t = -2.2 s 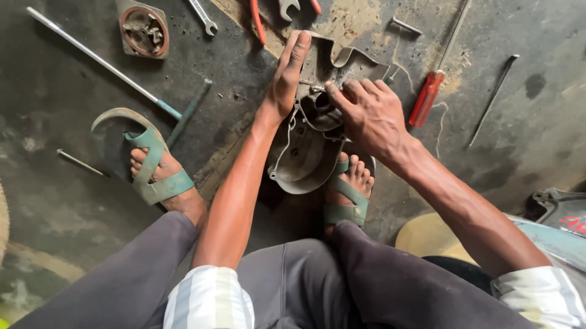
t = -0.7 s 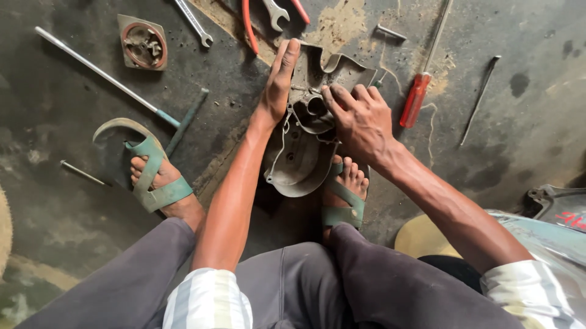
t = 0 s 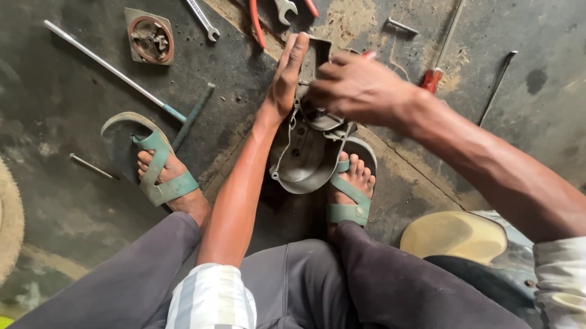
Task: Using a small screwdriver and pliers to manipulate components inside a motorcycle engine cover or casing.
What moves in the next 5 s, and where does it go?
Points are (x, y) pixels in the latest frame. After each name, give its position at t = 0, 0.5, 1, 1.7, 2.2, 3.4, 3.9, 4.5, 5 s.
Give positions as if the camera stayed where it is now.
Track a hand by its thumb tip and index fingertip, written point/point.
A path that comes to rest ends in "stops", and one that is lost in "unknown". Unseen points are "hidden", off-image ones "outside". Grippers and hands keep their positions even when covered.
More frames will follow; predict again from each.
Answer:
grey metal engine cover: (313, 117) (322, 112) (321, 108) (320, 106) (318, 103) (323, 103) (325, 102) (325, 103) (321, 99)
short red-handled screwdriver: (368, 57) (353, 125) hidden hidden (314, 116) (317, 115) (315, 121) (331, 115) (366, 102)
left hand: (299, 38)/(311, 30) (300, 39)/(298, 27) (304, 33)/(310, 46) (305, 49)/(299, 43) (304, 49)/(299, 46) (306, 47)/(300, 48) (306, 49)/(307, 55) (302, 42)/(291, 42) (288, 37)/(285, 45)
right hand: (340, 101)/(318, 93) (362, 140)/(351, 99) (357, 128)/(345, 113) (329, 133)/(323, 104) (322, 124)/(318, 113) (319, 121)/(322, 107) (322, 126)/(323, 114) (328, 115)/(332, 98) (360, 119)/(378, 91)

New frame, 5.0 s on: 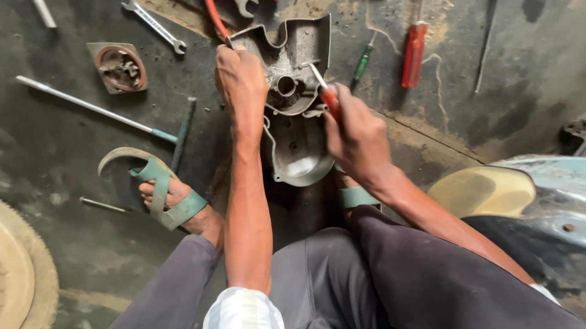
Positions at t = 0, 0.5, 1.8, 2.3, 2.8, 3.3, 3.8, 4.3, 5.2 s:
grey metal engine cover: (291, 99) (291, 94) (295, 96) (299, 98) (301, 93) stops
short red-handled screwdriver: (328, 97) (301, 108) (303, 113) (318, 117) (298, 116) (310, 113) (319, 112) (314, 116) (321, 117)
left hand: (237, 48)/(238, 55) (248, 49)/(233, 50) (254, 48)/(247, 53) (263, 50)/(262, 60) (267, 44)/(264, 56) (264, 48)/(262, 57) (263, 47)/(267, 59) (274, 44)/(272, 61) (267, 46)/(265, 60)
right hand: (328, 115)/(336, 82) (297, 116)/(291, 92) (299, 118)/(298, 94) (322, 131)/(311, 98) (308, 134)/(296, 99) (311, 117)/(302, 102) (318, 121)/(304, 102) (311, 107)/(303, 111) (322, 105)/(314, 110)

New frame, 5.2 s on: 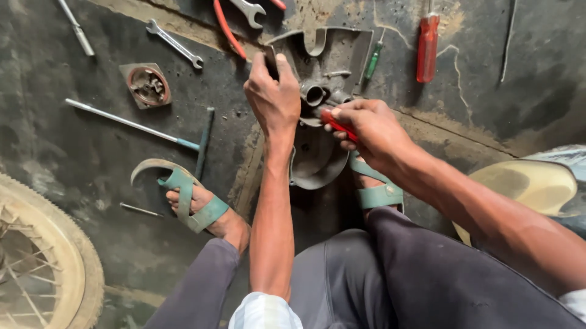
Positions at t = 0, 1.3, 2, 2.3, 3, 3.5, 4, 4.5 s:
short red-handled screwdriver: (335, 122) (326, 126) (320, 124) (326, 124) (326, 124) (322, 128) (322, 123) (318, 124)
right hand: (335, 111)/(328, 115) (328, 116)/(321, 119) (318, 119)/(318, 122) (321, 116)/(319, 120) (326, 114)/(323, 117) (322, 118)/(316, 117) (319, 127)/(321, 116) (328, 130)/(311, 121)

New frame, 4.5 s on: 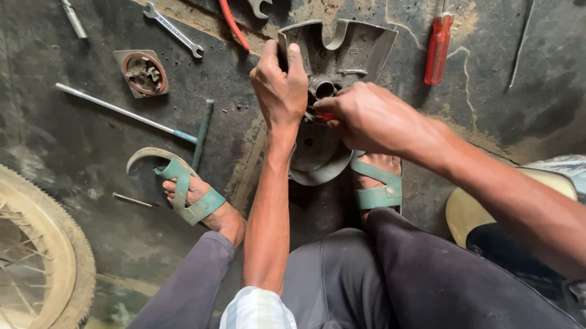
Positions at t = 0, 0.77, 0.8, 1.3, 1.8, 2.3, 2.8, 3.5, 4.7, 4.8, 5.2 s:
grey metal engine cover: (325, 93) (328, 96) (328, 96) outside outside outside outside (324, 64) (172, 146) (172, 145) (146, 150)
short red-handled screwdriver: (324, 117) (374, 119) (387, 123) (465, 131) (448, 129) (443, 128) (439, 57) (432, 106) stops
black rag: hidden hidden hidden (304, 303) (304, 303) (304, 303) (304, 303) (304, 303) (301, 211) (275, 237) (278, 239)
left hand: (291, 43)/(289, 60) (300, 42)/(293, 47) (299, 42)/(292, 46) outside outside outside outside outside (147, 180)/(124, 148) (145, 177)/(123, 148) (119, 191)/(82, 152)
right hand: (335, 124)/(317, 113) (370, 131)/(360, 102) (378, 133)/(372, 103) (478, 126)/(478, 96) (459, 126)/(456, 100) (452, 123)/(453, 95) (430, 91)/(437, 49) (356, 77)/(358, 77) (321, 172)/(306, 167) (329, 138)/(313, 136) (383, 127)/(370, 106)

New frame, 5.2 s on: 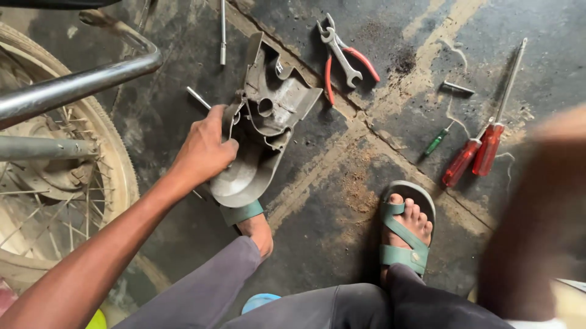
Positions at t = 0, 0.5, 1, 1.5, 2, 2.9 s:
grey metal engine cover: (260, 123) (247, 104) (240, 66) (259, 52) (258, 60) (277, 33)
black rag: (362, 161) (386, 132) (420, 90) (302, 191) (305, 226) (310, 281)
left hand: (230, 139)/(224, 108) (209, 131)/(198, 90) (184, 123)/(171, 77) (216, 105)/(200, 62) (210, 103)/(202, 57) (214, 53)/(202, 16)
right hand: (424, 167)/(419, 148) (307, 200)/(312, 194) (384, 145)/(385, 140) (308, 174)/(308, 167) (313, 168)/(317, 161) (299, 205)/(295, 197)

